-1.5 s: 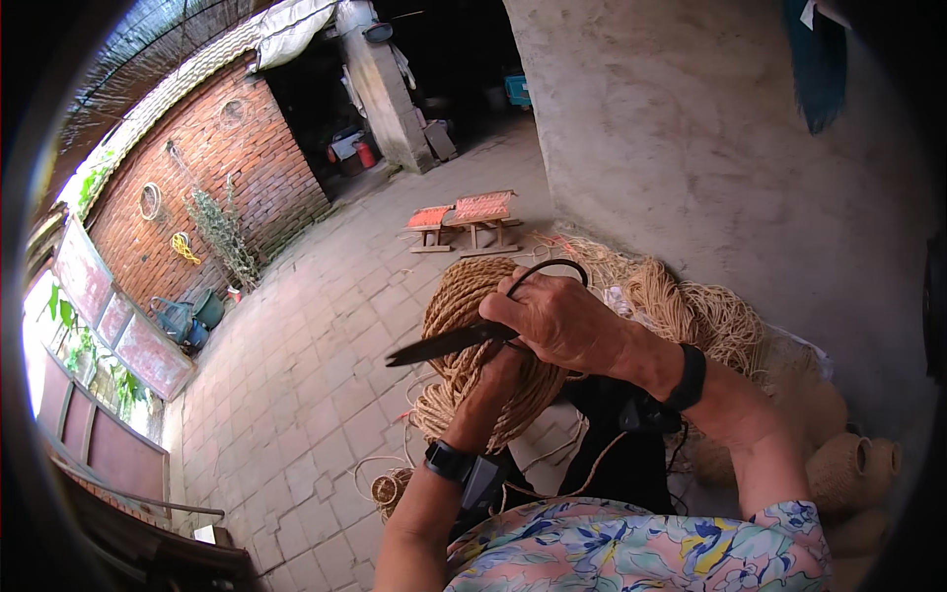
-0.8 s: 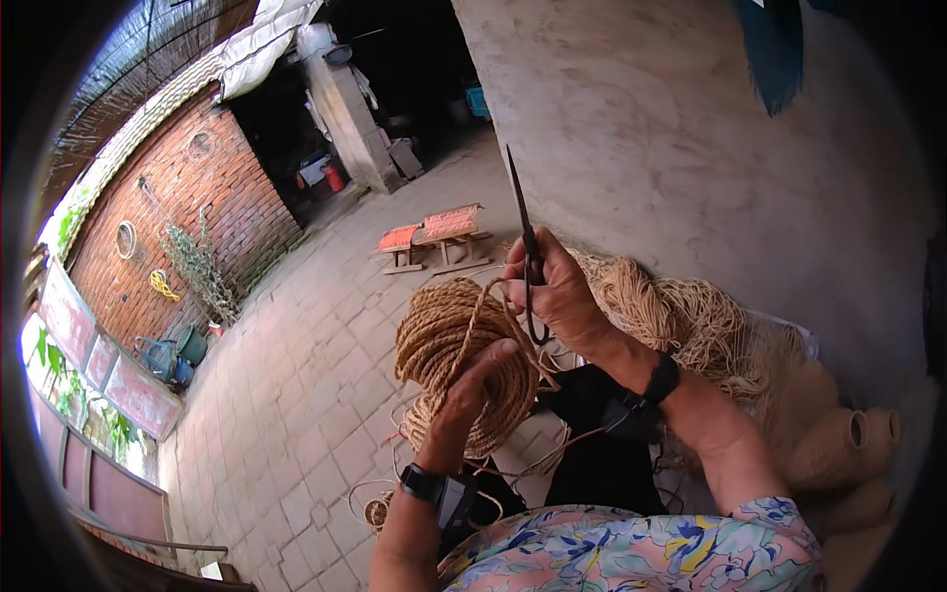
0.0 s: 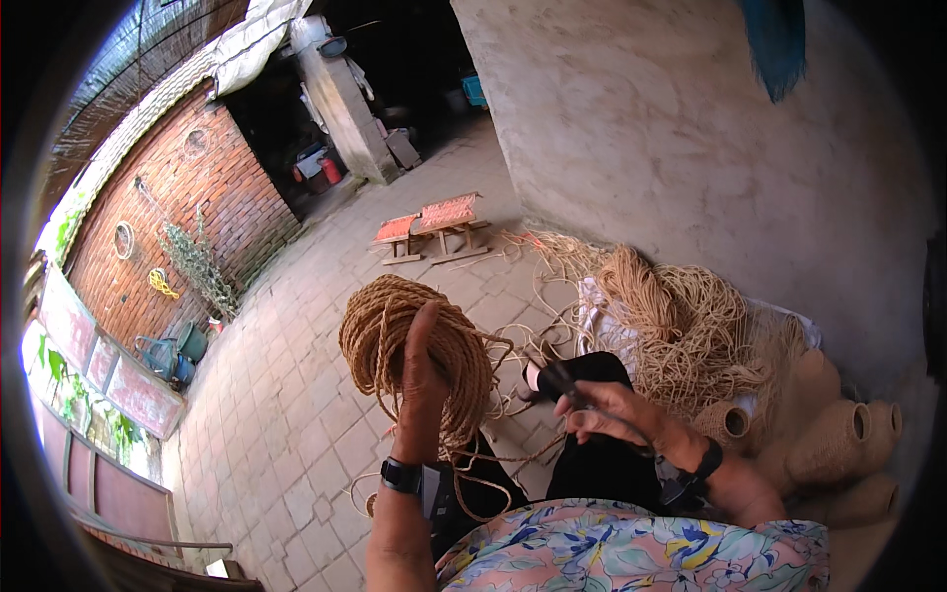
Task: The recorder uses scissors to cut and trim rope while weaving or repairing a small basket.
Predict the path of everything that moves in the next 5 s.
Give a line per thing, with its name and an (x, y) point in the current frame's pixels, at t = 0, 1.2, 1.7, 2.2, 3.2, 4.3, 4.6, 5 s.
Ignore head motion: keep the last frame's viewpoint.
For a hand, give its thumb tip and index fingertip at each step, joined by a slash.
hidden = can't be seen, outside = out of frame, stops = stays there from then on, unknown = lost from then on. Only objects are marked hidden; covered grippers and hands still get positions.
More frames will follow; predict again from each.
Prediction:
black metal scissors: (570, 391) (594, 396) (774, 341) (629, 308) (810, 345) (762, 268) (776, 266) (546, 308)
coiled bundle of tan rope: (414, 352) (408, 356) (328, 366) (388, 319) (364, 366) (371, 374) (380, 373) (407, 361)
left hand: (428, 308)/(446, 307) (375, 321)/(409, 306) (249, 304)/(273, 290) (332, 272)/(369, 250) (273, 312)/(301, 287) (302, 348)/(343, 328) (325, 347)/(361, 331) (370, 347)/(407, 325)
right hand: (572, 412)/(561, 410) (598, 412)/(601, 388) (753, 340)/(753, 339) (613, 315)/(617, 282) (797, 339)/(798, 336) (756, 286)/(762, 266) (768, 282)/(774, 264) (539, 334)/(529, 290)

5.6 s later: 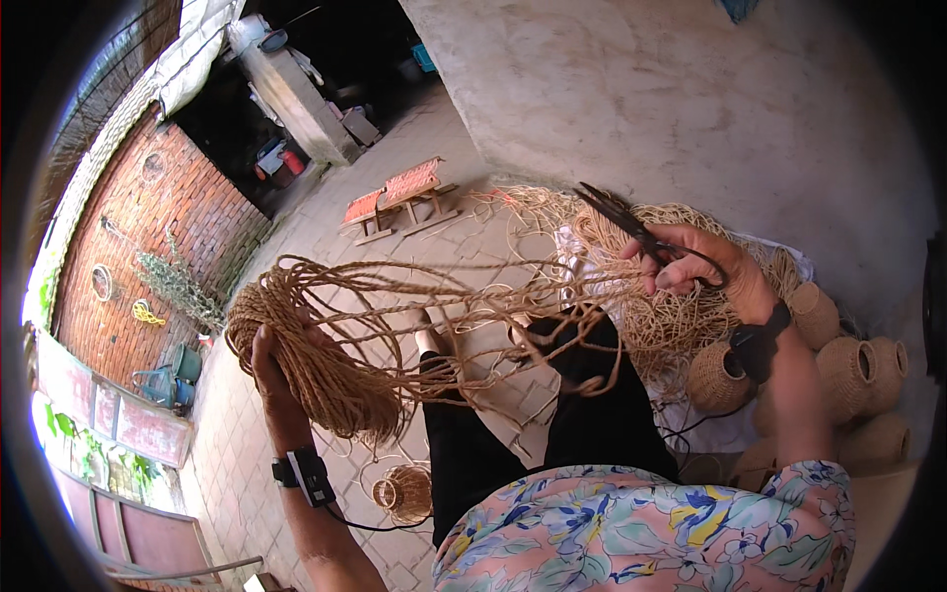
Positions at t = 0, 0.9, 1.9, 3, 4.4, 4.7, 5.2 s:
black metal scissors: (645, 238) (758, 180) (652, 258) (547, 340) (489, 336) (521, 346) (517, 335)
coiled bundle of tan rope: (314, 355) (296, 380) (314, 400) (297, 419) (383, 417) (390, 406) (381, 408)
left hand: (261, 328)/(293, 310) (214, 347)/(237, 328) (218, 390)/(242, 353) (209, 412)/(223, 359) (378, 419)/(393, 360) (385, 409)/(397, 357) (372, 397)/(393, 363)
right hand: (664, 283)/(626, 254) (750, 188)/(752, 172) (647, 280)/(635, 263) (562, 353)/(556, 332) (502, 345)/(480, 366) (512, 375)/(506, 360) (503, 368)/(496, 358)

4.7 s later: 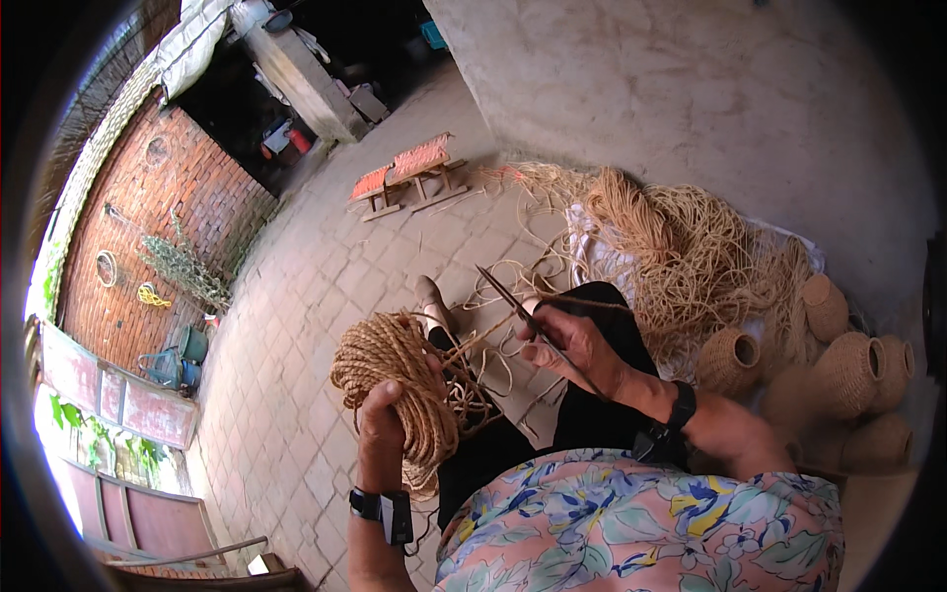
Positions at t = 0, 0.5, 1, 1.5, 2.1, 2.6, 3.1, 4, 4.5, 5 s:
black metal scissors: (531, 324) (528, 312) (555, 303) (803, 255) (562, 396) (716, 232) (809, 237) (477, 320) (612, 286) (782, 218)
coiled bundle of tan rope: (397, 385) (388, 387) (343, 394) (284, 404) (320, 396) (354, 412) (376, 427) (382, 425) (335, 408) (278, 395)
left hand: (392, 388)/(404, 335) (378, 376)/(400, 341) (268, 388)/(296, 335) (206, 387)/(221, 345) (230, 384)/(251, 330) (293, 409)/(318, 365) (339, 422)/(358, 382) (362, 434)/(389, 373) (251, 398)/(274, 351) (159, 395)/(173, 357)
right hand: (522, 353)/(516, 338) (513, 346)/(506, 336) (551, 331)/(541, 315) (788, 256)/(789, 248) (580, 397)/(558, 380) (713, 248)/(712, 223) (807, 251)/(817, 234) (485, 362)/(471, 338) (611, 309)/(607, 288) (778, 233)/(783, 211)

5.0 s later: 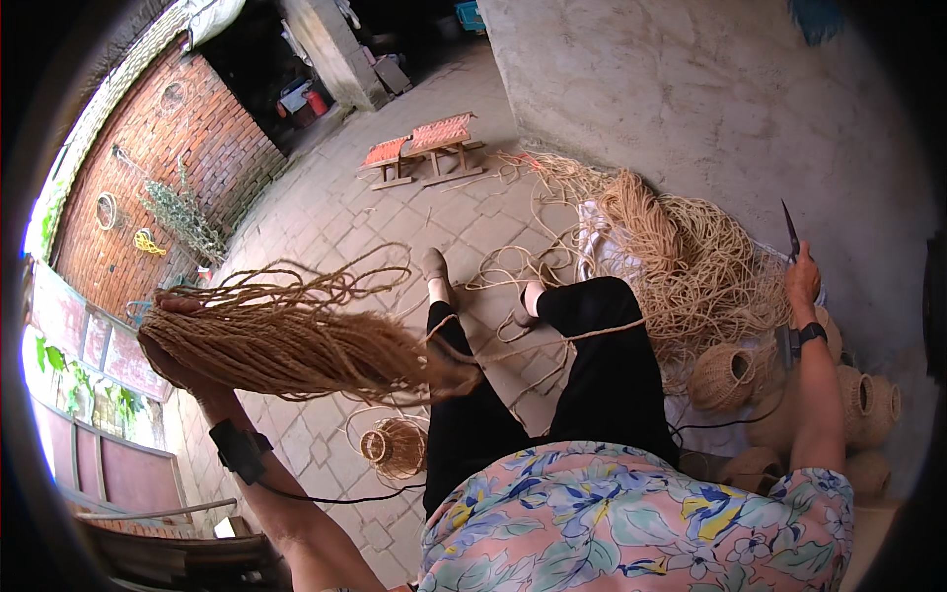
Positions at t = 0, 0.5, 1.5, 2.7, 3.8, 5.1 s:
black metal scissors: (795, 247) (595, 350) (572, 344) (758, 234) (633, 372) (705, 204)
coiled bundle of tan rope: (274, 348) (279, 349) (319, 331) (476, 413) (457, 406) (480, 361)
left hand: (146, 334)/(167, 294) (158, 316)/(187, 280) (196, 308)/(240, 229) (504, 442)/(519, 426) (459, 434)/(500, 377) (460, 376)/(504, 343)
right hand: (789, 261)/(797, 241) (607, 359)/(601, 342) (595, 353)/(588, 334) (749, 241)/(752, 239) (644, 353)/(633, 382) (716, 202)/(688, 228)

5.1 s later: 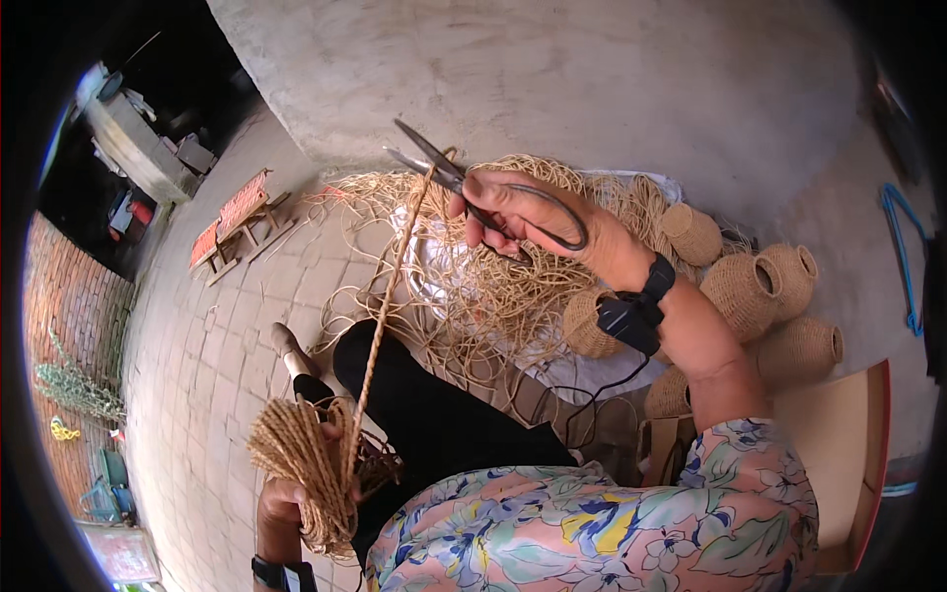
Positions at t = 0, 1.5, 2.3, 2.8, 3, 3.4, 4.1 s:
coiled bundle of tan rope: (314, 466) (199, 453) (232, 363) (284, 409) (299, 418) (300, 433) (293, 460)
left hand: (299, 495)/(332, 430) (120, 452)/(128, 408) (145, 336)/(164, 277) (238, 399)/(249, 337) (258, 417)/(273, 358) (301, 479)/(330, 456) (224, 465)/(229, 450)
right hand: (474, 180)/(461, 221) (372, 254)/(372, 256) (516, 136)/(513, 133) (286, 361)/(284, 348) (303, 387)/(301, 374) (353, 348)/(352, 336) (268, 436)/(252, 412)

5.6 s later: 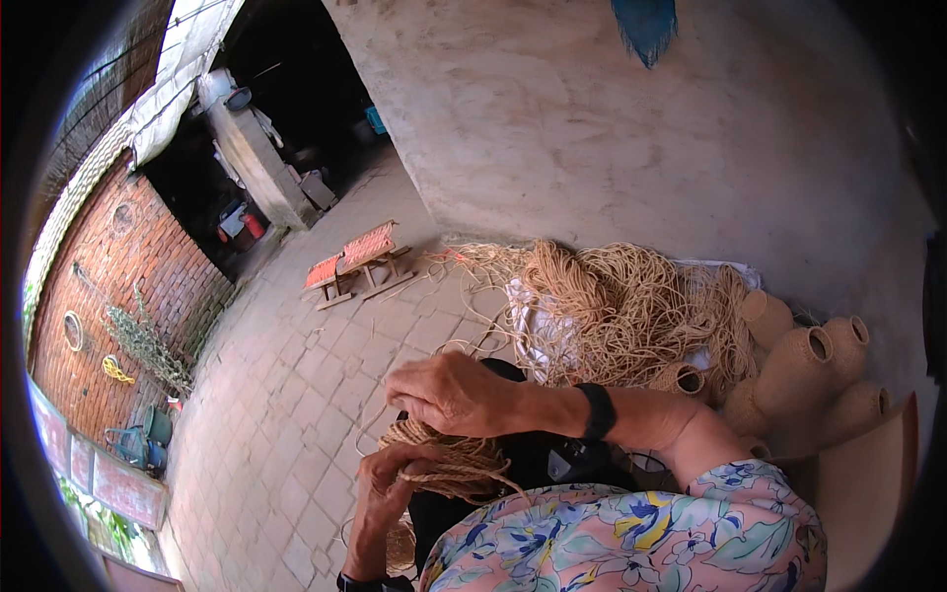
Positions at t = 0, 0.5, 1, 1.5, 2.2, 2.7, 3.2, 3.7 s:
coiled bundle of tan rope: (447, 456) (457, 462) (446, 452) (435, 446) (459, 444) (468, 445) (474, 453) (473, 455)
left hand: (425, 461)/(430, 465) (408, 456)/(414, 459) (406, 451)/(398, 449) (408, 482)/(402, 486) (440, 432)/(428, 427) (424, 438)/(425, 433) (420, 443)/(416, 436) (415, 439)/(406, 431)
right hand: (404, 407)/(402, 398) (416, 453)/(407, 456) (408, 433)/(432, 418) (455, 412)/(477, 394) (448, 447)/(448, 447) (442, 433)/(430, 430) (439, 436)/(432, 431) (434, 443)/(429, 428)

